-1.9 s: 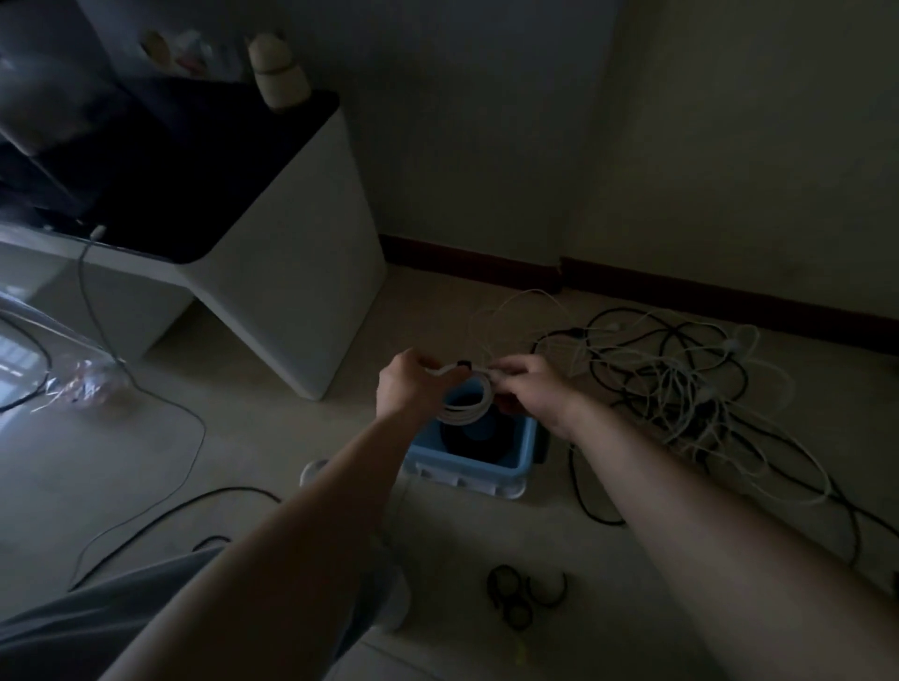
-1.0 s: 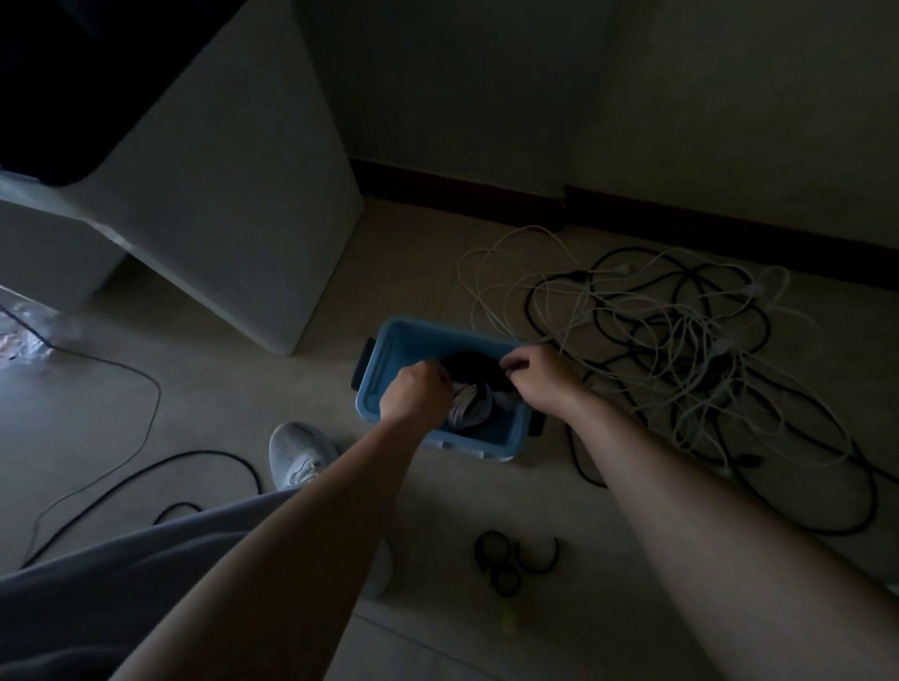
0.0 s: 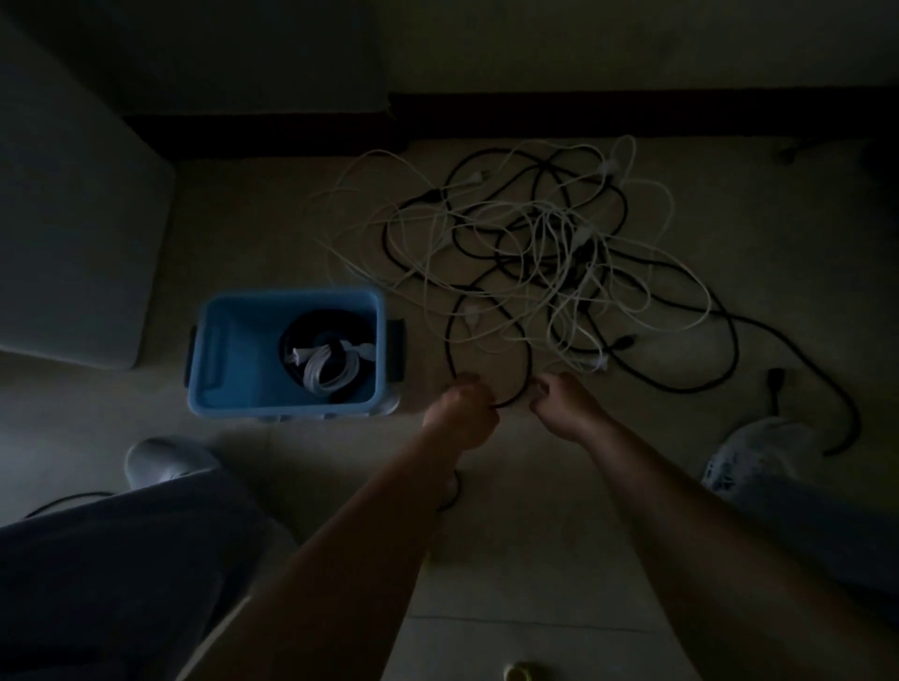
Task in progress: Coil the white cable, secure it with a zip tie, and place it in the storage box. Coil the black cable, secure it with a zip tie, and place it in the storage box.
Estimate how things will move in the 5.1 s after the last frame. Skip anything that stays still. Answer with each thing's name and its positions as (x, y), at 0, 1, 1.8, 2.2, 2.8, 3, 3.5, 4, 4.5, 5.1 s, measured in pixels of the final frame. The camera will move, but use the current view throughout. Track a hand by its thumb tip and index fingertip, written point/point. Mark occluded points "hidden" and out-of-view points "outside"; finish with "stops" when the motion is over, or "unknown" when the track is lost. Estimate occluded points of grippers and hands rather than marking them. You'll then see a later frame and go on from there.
thick black cable: (548, 295) (580, 290) (581, 253) (576, 241) hidden hidden outside outside outside outside
left hand: (494, 411)/(493, 395) (528, 368)/(513, 365) (559, 273)/(564, 216) (598, 115)/(525, 112) unknown
right hand: (534, 401)/(529, 379) (583, 333)/(587, 340) (556, 239)/(552, 248) (571, 105)/(571, 141) unknown

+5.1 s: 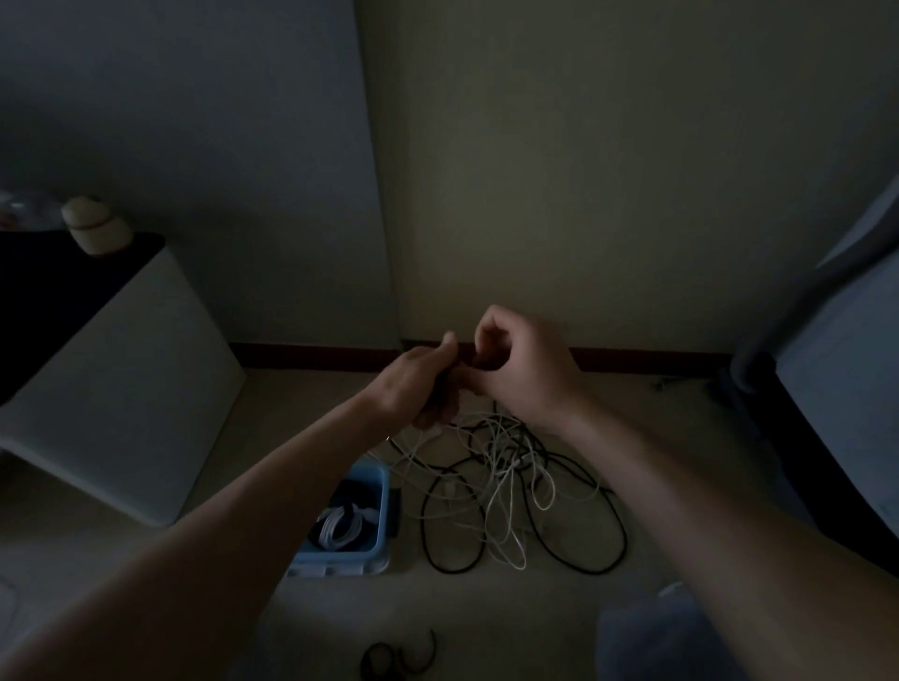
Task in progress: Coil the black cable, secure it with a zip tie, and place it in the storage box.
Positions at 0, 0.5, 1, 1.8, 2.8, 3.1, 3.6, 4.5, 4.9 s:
thick black cable: (452, 379) (464, 391) (467, 361) (352, 333) (461, 383) (460, 359) (398, 333) (443, 369) (434, 401)
left hand: (456, 338)/(469, 399) (474, 357)/(478, 397) (456, 311)/(458, 334) (312, 278)/(328, 280) (477, 358)/(478, 390) (447, 312)/(444, 331) (382, 280)/(386, 277) (464, 328)/(465, 382) (475, 370)/(467, 409)
right hand: (446, 369)/(486, 356) (506, 326)/(545, 372) (488, 348)/(506, 387) (474, 398)/(475, 408) (485, 323)/(515, 352) (485, 331)/(491, 375) (478, 381)/(487, 400) (460, 368)/(502, 350) (484, 351)/(489, 349)

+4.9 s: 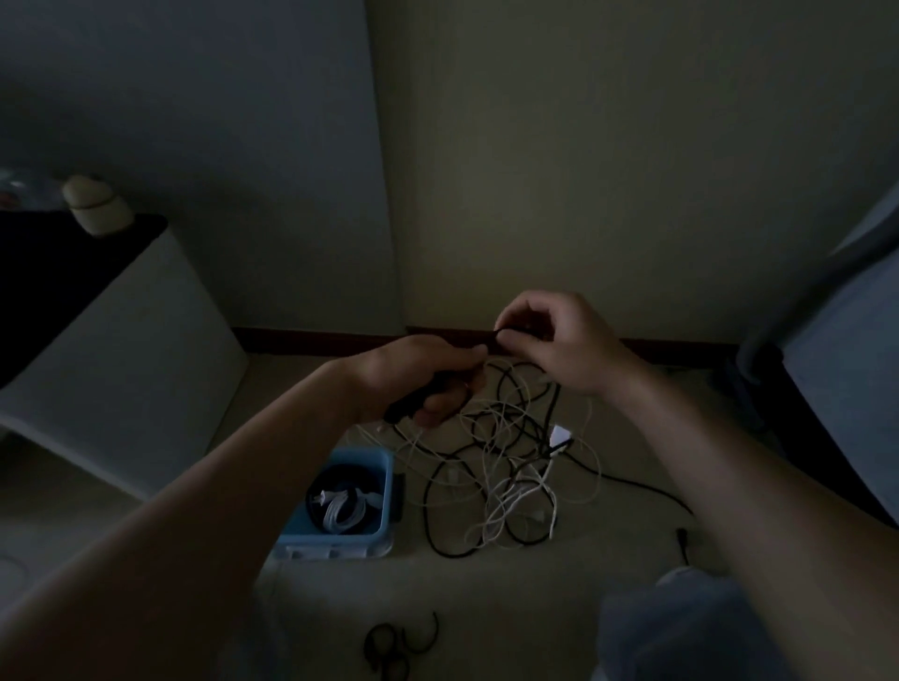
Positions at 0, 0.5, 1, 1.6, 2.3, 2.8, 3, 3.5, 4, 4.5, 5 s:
thick black cable: (442, 385) (425, 322) (391, 316) (446, 339) (461, 368) (431, 365) (438, 371) (445, 353) (429, 315) (380, 317) (411, 333)
tangled white cable with charger: (517, 480) (517, 480) (517, 480) (517, 480) (513, 469) (509, 464) (509, 465) (512, 499) stops
left hand: (485, 354)/(477, 392) (413, 260)/(423, 281) (370, 262)/(386, 273) (471, 342)/(452, 353) (469, 330)/(448, 355) (447, 317)/(427, 353) (449, 326)/(422, 356) (452, 298)/(424, 334) (409, 256)/(398, 294) (349, 255)/(373, 273) (424, 289)/(431, 336)
right hand: (494, 335)/(499, 333) (502, 340)/(518, 369) (477, 383)/(452, 383) (479, 383)/(465, 384) (497, 421)/(485, 410) (505, 402)/(498, 407) (504, 394)/(507, 408) (477, 382)/(458, 385) (513, 310)/(519, 338) (457, 396)/(431, 377) (456, 378)/(455, 384)

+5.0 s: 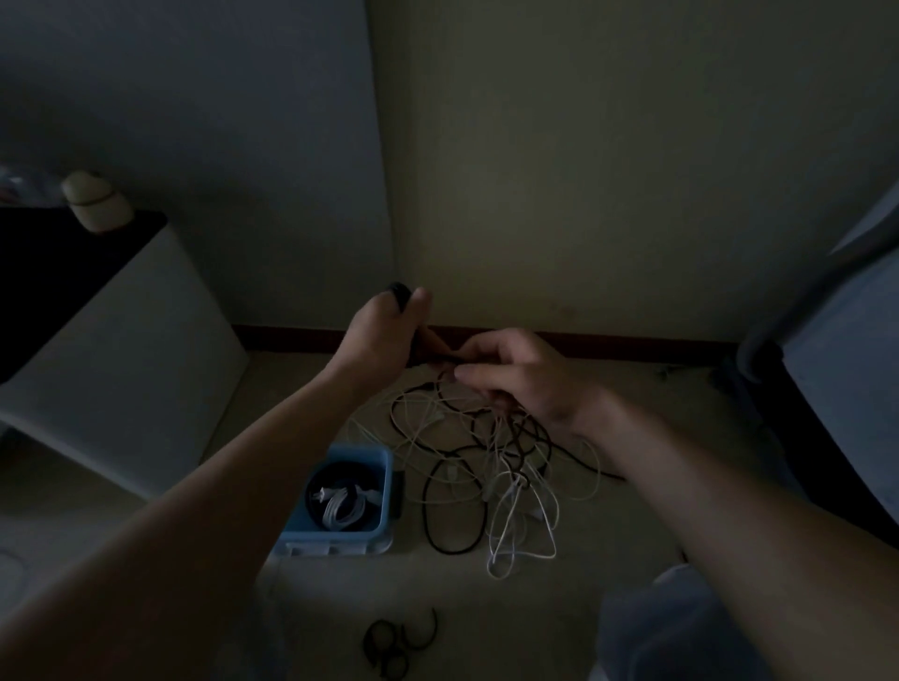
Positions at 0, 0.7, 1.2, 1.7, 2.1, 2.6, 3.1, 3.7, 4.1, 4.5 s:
thick black cable: (410, 330) (448, 374) (455, 351) (399, 318) (352, 304) (380, 306) (465, 361) (436, 309) (378, 312) (326, 285)
left hand: (423, 286)/(430, 333) (489, 336)/(475, 386) (462, 300)/(466, 341) (382, 271)/(395, 272) (325, 262)/(344, 263) (395, 298)/(409, 325) (485, 320)/(492, 377) (415, 256)/(422, 280) (365, 261)/(372, 272) (322, 246)/(352, 264)
right hand: (455, 375)/(454, 382) (504, 328)/(504, 333) (506, 323)/(509, 340) (467, 376)/(452, 390) (468, 388)/(471, 398) (465, 351)/(457, 361) (502, 318)/(508, 329) (495, 340)/(510, 375) (454, 393)/(439, 392) (488, 375)/(505, 403)

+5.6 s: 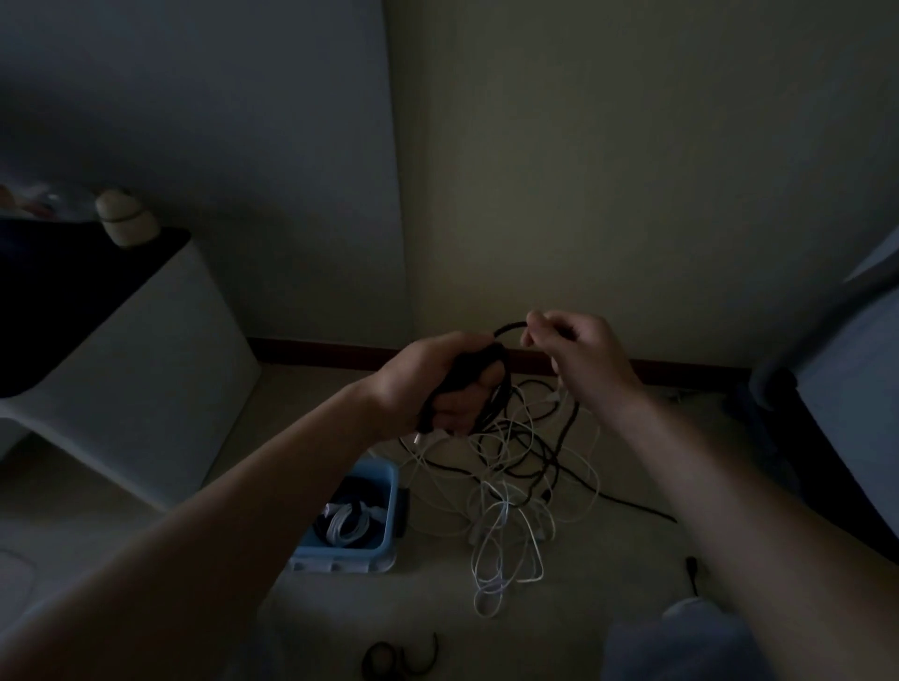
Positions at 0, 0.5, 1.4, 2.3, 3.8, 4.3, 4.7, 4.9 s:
thick black cable: (471, 382) (412, 328) (412, 320) (454, 392) (393, 322) (462, 376) (464, 394) (464, 388)
left hand: (491, 340)/(485, 383) (393, 277)/(412, 291) (447, 331)/(434, 341) (493, 373)/(464, 414) (413, 301)/(414, 336) (469, 330)/(471, 387) (504, 378)/(478, 409) (496, 352)/(476, 384)
right hand: (531, 314)/(527, 346) (476, 375)/(468, 385) (450, 365)/(460, 414) (507, 346)/(519, 366) (441, 385)/(427, 395) (473, 347)/(485, 361) (491, 338)/(508, 354) (503, 326)/(513, 360)

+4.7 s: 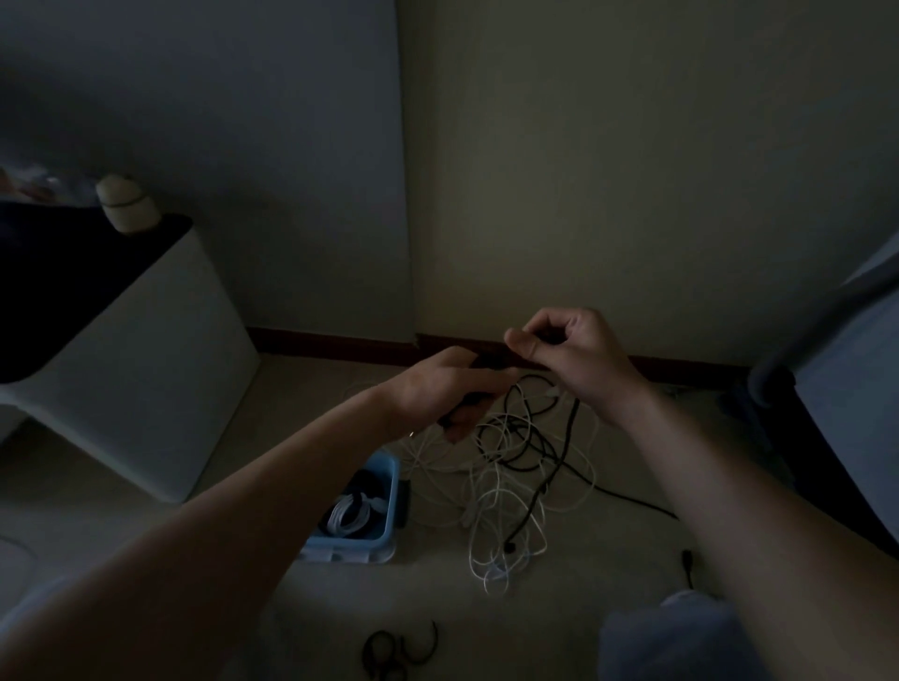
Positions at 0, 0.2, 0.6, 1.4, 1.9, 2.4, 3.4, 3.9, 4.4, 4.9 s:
thick black cable: (475, 386) (475, 380) (433, 314) (403, 310) (481, 369) (473, 358) (467, 391) (470, 389) (471, 340) (422, 330)
left hand: (515, 371)/(489, 401) (509, 344)/(488, 376) (400, 243)/(419, 289) (434, 300)/(432, 337) (504, 315)/(499, 382) (472, 298)/(471, 352) (483, 364)/(484, 397) (509, 362)/(487, 393) (461, 286)/(469, 332) (394, 266)/(422, 301)
right hand: (502, 331)/(519, 347) (514, 319)/(524, 352) (512, 349)/(504, 378) (461, 352)/(479, 372) (497, 317)/(516, 333) (515, 313)/(523, 351) (617, 291)/(597, 294) (621, 294)/(607, 296) (516, 363)/(509, 382) (455, 398)/(455, 419)

